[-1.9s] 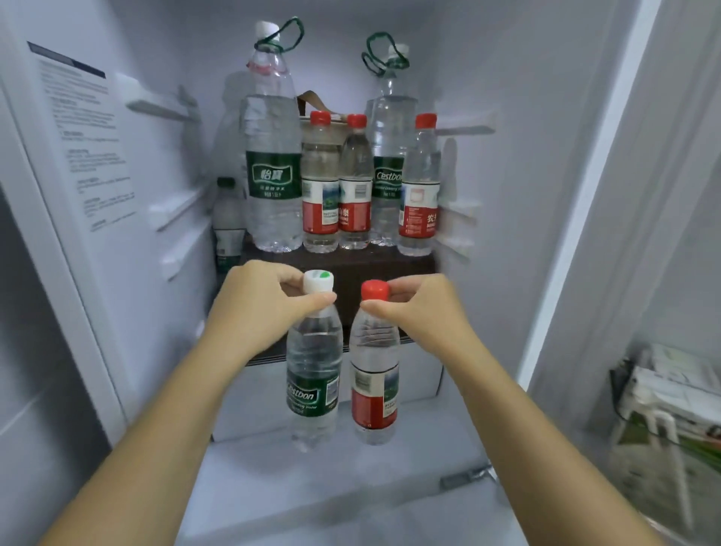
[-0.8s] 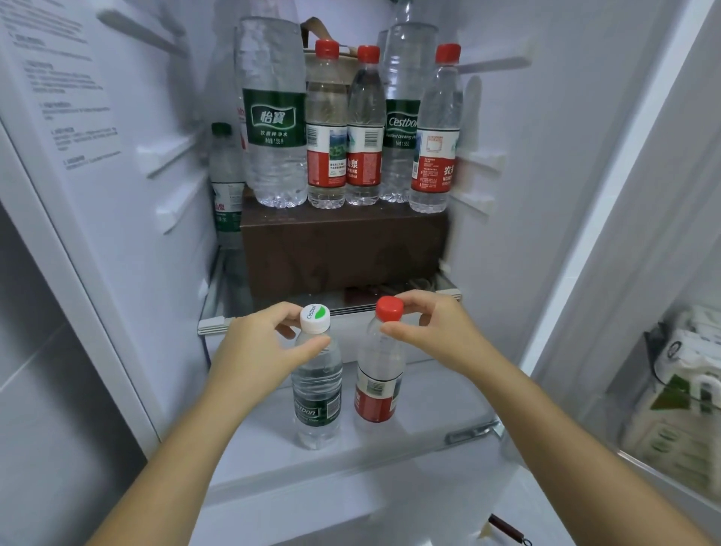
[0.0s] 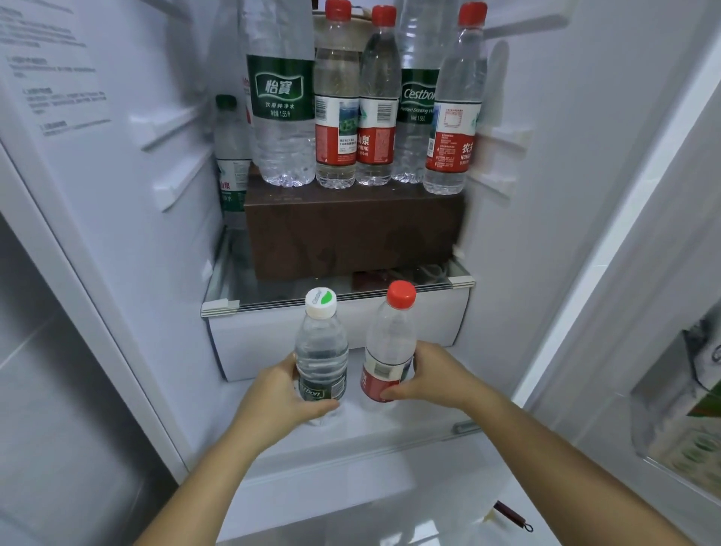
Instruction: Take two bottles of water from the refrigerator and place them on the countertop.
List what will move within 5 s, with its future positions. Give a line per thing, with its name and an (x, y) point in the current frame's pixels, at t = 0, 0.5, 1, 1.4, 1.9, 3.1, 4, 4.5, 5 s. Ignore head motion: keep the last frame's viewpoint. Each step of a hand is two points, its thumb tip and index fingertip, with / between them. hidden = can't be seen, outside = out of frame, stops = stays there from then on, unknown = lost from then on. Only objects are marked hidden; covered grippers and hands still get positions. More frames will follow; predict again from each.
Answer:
small white-capped water bottle with dark green label: (322, 358) (321, 355) (323, 345) (383, 370) outside hidden hidden hidden hidden
small red-capped water bottle: (390, 346) (388, 341) (395, 338) (469, 384) outside hidden hidden hidden hidden
left hand: (338, 404)/(319, 368) (342, 406)/(322, 359) (344, 390)/(332, 370) (407, 434)/(388, 385) outside unknown
right hand: (380, 398)/(381, 360) (367, 391)/(378, 365) (369, 383)/(386, 354) (426, 428)/(452, 391) outside unknown

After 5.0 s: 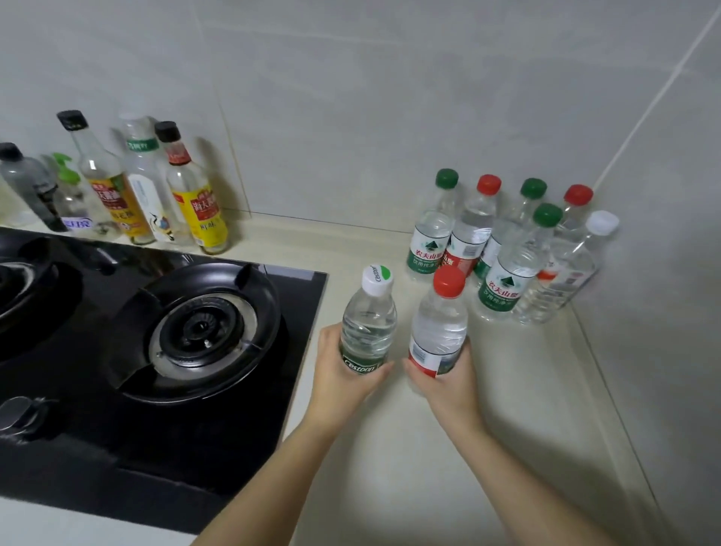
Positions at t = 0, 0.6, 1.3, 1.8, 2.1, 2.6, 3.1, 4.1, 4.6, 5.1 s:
small white-capped water bottle with dark green label: (368, 324) (365, 329) (425, 262) (433, 248) (434, 249) (434, 249) (431, 253) (431, 253) hidden hidden
small red-capped water bottle: (438, 328) (446, 331) (475, 267) (476, 256) (476, 256) (475, 257) (474, 258) (474, 258) hidden hidden
left hand: (392, 365)/(362, 330) (381, 384)/(365, 346) (424, 314)/(407, 285) (434, 301)/(415, 275) (436, 304)/(420, 253) (429, 306)/(422, 257) (431, 316)/(394, 267) outside unknown
right hand: (403, 361)/(433, 334) (409, 378)/(432, 353) (454, 311)/(475, 311) (462, 298)/(483, 303) (461, 299)/(483, 305) (460, 297)/(481, 303) (461, 319)/(480, 316) outside/(162, 543) unknown

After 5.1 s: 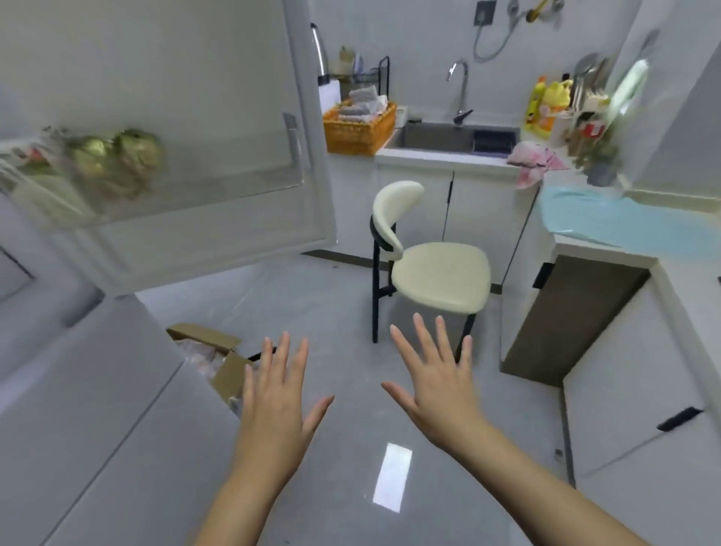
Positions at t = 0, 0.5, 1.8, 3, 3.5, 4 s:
left hand: (329, 388)/(302, 344) (141, 362)/(96, 331) outside outside outside outside
right hand: (387, 380)/(399, 335) (200, 347)/(198, 303) outside outside outside outside

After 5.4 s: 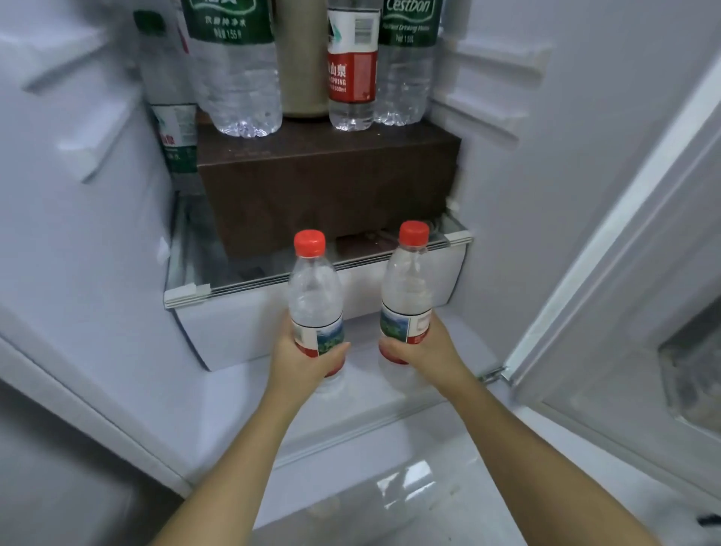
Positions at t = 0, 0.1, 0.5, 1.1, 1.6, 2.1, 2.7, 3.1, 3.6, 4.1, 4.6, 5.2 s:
small red-capped water bottle: (317, 312) (316, 310) (386, 348) outside outside hidden hidden hidden hidden hidden hidden hidden
small red-capped water bottle: (407, 295) (407, 294) (481, 347) outside hidden hidden hidden hidden hidden hidden hidden hidden
left hand: (341, 353)/(318, 323) (344, 349)/(318, 319) (405, 402)/(386, 357) outside outside unknown
right hand: (383, 346)/(393, 316) (383, 344)/(396, 319) (440, 395)/(458, 356) outside unknown

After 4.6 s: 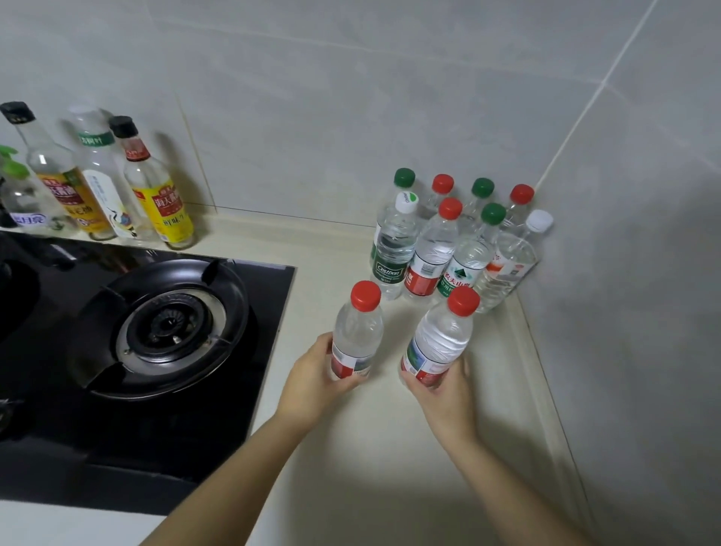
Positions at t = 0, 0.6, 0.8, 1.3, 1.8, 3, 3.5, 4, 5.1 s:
small red-capped water bottle: (357, 334) (436, 293) (453, 285) (476, 283) (477, 282) (474, 285) (474, 285) (474, 285) hidden
small red-capped water bottle: (439, 339) (497, 310) (504, 302) (511, 294) (513, 291) (506, 294) (506, 294) (506, 294) hidden
left hand: (370, 377)/(346, 343) (434, 337)/(416, 313) (451, 329)/(431, 305) (469, 326)/(452, 303) (465, 325)/(447, 307) (445, 342)/(418, 297) (314, 416)/(294, 350) outside unknown
right hand: (398, 372)/(426, 354) (456, 337)/(479, 321) (467, 331)/(493, 309) (487, 330)/(509, 332) (487, 326)/(511, 330) (477, 334)/(511, 323) (368, 393)/(393, 338) outside/(79, 505) unknown

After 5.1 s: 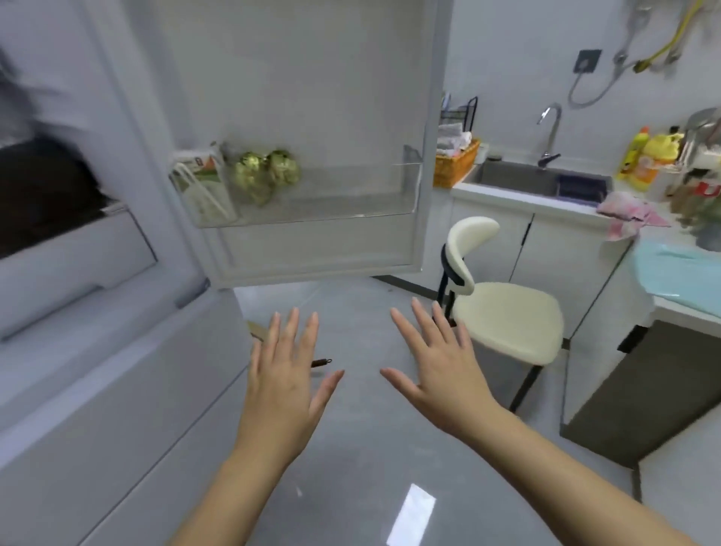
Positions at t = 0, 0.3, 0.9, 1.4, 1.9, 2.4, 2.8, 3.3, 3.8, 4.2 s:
left hand: (338, 365)/(312, 315) (216, 342)/(180, 297) outside outside outside outside outside outside outside outside
right hand: (384, 365)/(395, 305) (261, 332)/(266, 280) (53, 291)/(37, 241) outside outside outside stops

